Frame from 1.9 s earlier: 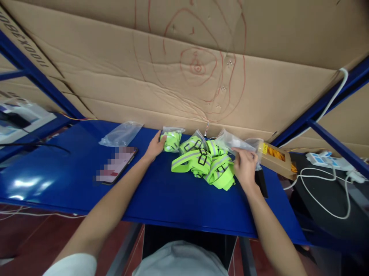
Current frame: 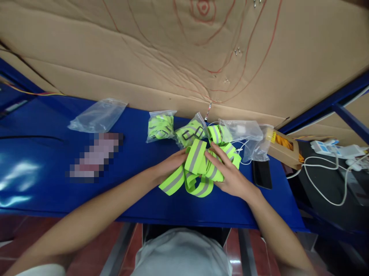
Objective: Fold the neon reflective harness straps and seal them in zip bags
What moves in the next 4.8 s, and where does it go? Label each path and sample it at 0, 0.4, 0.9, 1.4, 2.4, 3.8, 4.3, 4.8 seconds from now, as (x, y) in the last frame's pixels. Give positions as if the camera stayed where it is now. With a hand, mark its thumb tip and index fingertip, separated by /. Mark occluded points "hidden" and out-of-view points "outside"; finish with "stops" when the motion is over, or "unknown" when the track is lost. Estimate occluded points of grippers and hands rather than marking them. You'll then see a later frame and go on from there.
neon reflective harness with black buckles: (196, 169) (202, 163) (208, 183) (203, 196) (200, 190) (196, 235) hidden hidden
left hand: (202, 154)/(204, 152) (192, 152)/(194, 135) (200, 162)/(199, 152) (195, 147)/(202, 164) (198, 150)/(200, 152) (12, 103)/(63, 110) unknown
right hand: (211, 176)/(206, 153) (222, 159)/(219, 147) (236, 154)/(221, 143) (210, 172)/(209, 161) (209, 173)/(207, 153) (362, 147)/(349, 147) unknown

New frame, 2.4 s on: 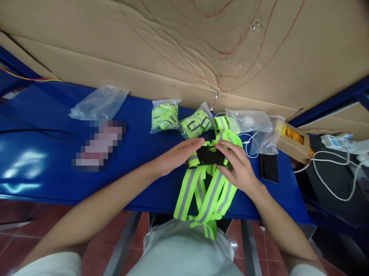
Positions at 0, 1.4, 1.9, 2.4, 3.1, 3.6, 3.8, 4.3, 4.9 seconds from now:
neon reflective harness with black buckles: (208, 182) (207, 230) hidden hidden (208, 175) (208, 174) (210, 172) (230, 163) (226, 165)
left hand: (207, 141)/(207, 144) outside/(59, 92) unknown
right hand: (216, 165)/(216, 145) outside unknown

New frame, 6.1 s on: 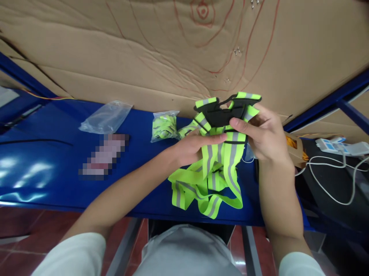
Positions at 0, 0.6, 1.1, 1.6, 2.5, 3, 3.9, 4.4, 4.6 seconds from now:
neon reflective harness with black buckles: (216, 150) (207, 153) (207, 149) (226, 133) (211, 149) (213, 139) (214, 137) (214, 137) (213, 140)
left hand: (232, 138)/(234, 128) (214, 127)/(230, 127) (218, 145)/(227, 134) (229, 152)/(241, 156) (222, 126)/(232, 129) (232, 133)/(233, 125) (222, 140)/(234, 137) (217, 122)/(230, 137) (223, 129)/(233, 140)
right hand: (228, 122)/(228, 108) (233, 134)/(209, 117) (214, 134)/(214, 114) (254, 116)/(249, 99) (235, 146)/(213, 124) unknown

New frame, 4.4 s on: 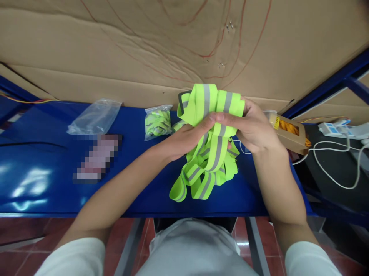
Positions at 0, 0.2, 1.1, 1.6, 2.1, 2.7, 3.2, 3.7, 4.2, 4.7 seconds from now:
neon reflective harness with black buckles: (209, 130) (208, 134) (221, 112) (209, 142) (210, 121) (217, 123) (216, 133) (206, 128) (212, 123) (216, 120)
left hand: (211, 114)/(228, 129) (219, 120)/(231, 132) (237, 138)/(236, 121) unknown
right hand: (213, 118)/(214, 107) (215, 112)/(211, 113) (222, 101)/(227, 88) (231, 142)/(210, 118) (237, 113)/(233, 69) (215, 122)/(223, 113) (233, 129)/(218, 110) (218, 143)/(204, 107) (213, 122)/(211, 108) (213, 112)/(220, 101)

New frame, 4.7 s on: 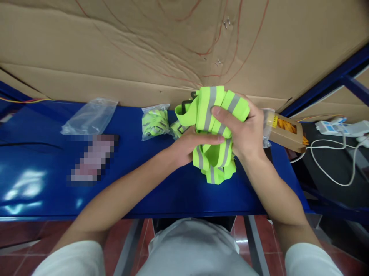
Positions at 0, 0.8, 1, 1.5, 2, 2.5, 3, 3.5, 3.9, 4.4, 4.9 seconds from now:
neon reflective harness with black buckles: (213, 119) (214, 122) (206, 121) (202, 106) (182, 107) (180, 124) (180, 125) (175, 124) (180, 125) (181, 126) (192, 133)
clear zip bag: hidden hidden hidden hidden (228, 119) (215, 111) (204, 107) (206, 117) (205, 117) (202, 117) (201, 129)
left hand: (230, 140)/(228, 126) (222, 131)/(225, 124) (195, 86)/(221, 101) (217, 119)/(217, 106) (206, 122)/(197, 100) (189, 126)/(190, 121) (189, 128)/(188, 116) (186, 126)/(182, 124) (188, 131)/(189, 127) (182, 121)/(182, 114) (194, 143)/(193, 114)
right hand: (210, 111)/(217, 99) (216, 117)/(214, 102) (213, 128)/(203, 118) (218, 105)/(216, 89) (232, 96)/(219, 90) (210, 121)/(206, 121) (203, 117)/(202, 118) (188, 132)/(184, 128) (189, 131)/(186, 127) (191, 129)/(189, 116) (190, 144)/(185, 113)

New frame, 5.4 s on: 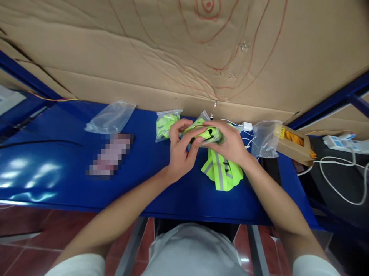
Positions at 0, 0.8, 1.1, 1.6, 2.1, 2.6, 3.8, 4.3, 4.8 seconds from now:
neon reflective harness with black buckles: (205, 135) (206, 158) (205, 167) (202, 174) (205, 180) (207, 186) (207, 202) (206, 205) (207, 202)
clear zip bag: (210, 136) (209, 156) (206, 164) (203, 173) (207, 177) (210, 183) (209, 201) (208, 205) (211, 200)
left hand: (200, 139)/(204, 131) (200, 130)/(204, 129) (208, 145)/(214, 148) (206, 153)/(213, 156) (206, 154)/(215, 157) (213, 174)/(221, 162) (219, 188)/(229, 177) (221, 190)/(222, 185) (221, 198)/(227, 180)
right hand: (200, 144)/(200, 126) (234, 138)/(224, 126) (221, 157)/(224, 154) (224, 157)/(225, 159) (225, 159)/(227, 161) (220, 165)/(223, 167) (214, 177)/(217, 180) (210, 178)/(211, 178) (218, 169)/(217, 170)

